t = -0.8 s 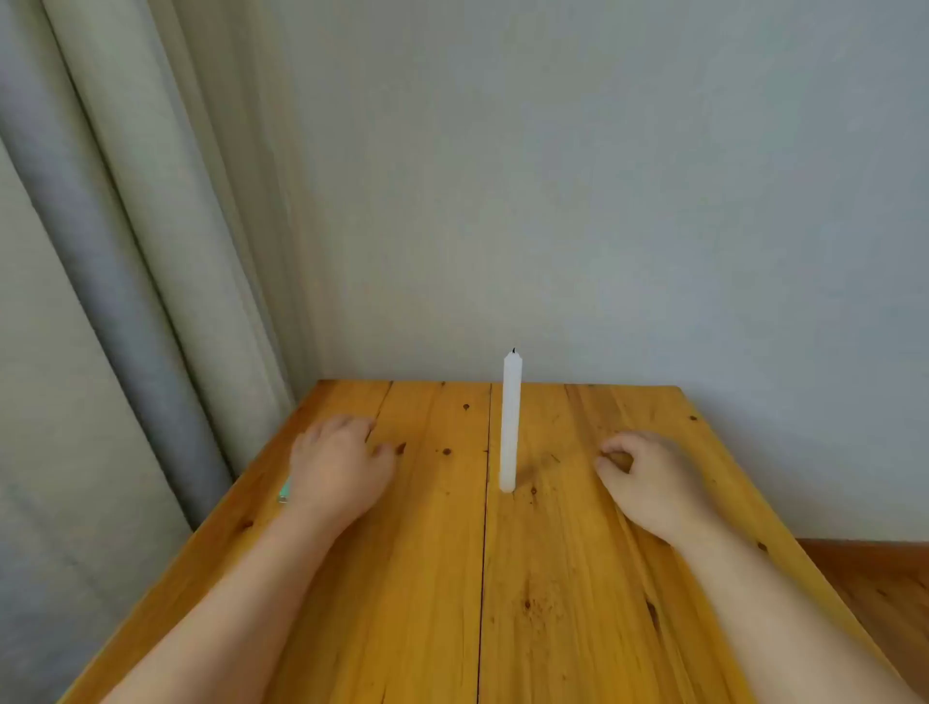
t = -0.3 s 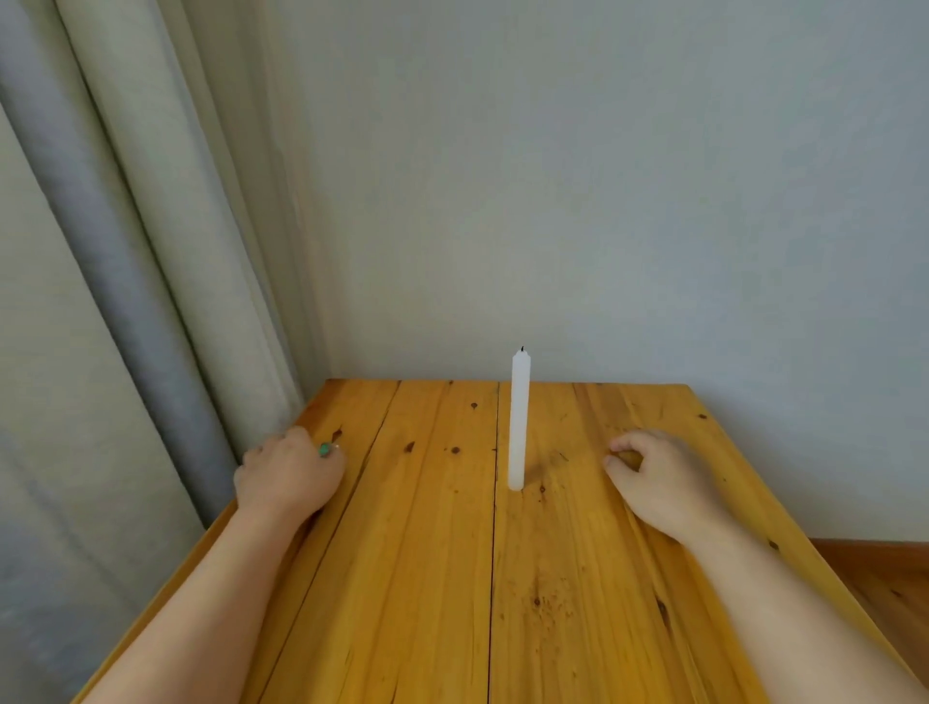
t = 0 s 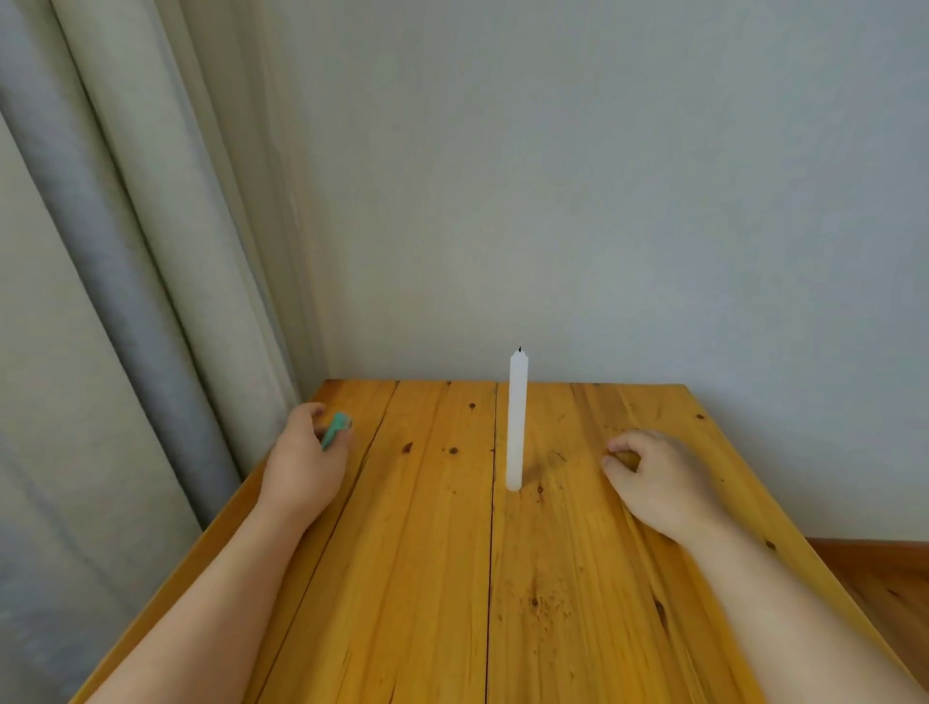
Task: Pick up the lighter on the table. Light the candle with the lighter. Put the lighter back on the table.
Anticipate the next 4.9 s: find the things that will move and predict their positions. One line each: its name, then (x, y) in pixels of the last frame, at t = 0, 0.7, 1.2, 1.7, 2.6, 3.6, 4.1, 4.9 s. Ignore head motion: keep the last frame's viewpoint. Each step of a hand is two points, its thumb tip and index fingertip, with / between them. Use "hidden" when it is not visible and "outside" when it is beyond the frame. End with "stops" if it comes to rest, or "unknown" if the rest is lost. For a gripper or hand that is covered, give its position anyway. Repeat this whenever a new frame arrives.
green lighter: (334, 431) (405, 425) (446, 386) (471, 357) (478, 359) (486, 360) (428, 340) (347, 430)
left hand: (348, 428)/(328, 408) (389, 382)/(424, 390) (477, 374)/(445, 376) (506, 348)/(470, 346) (494, 355)/(471, 350) (516, 352)/(478, 352) (433, 352)/(419, 332) (356, 431)/(337, 411)

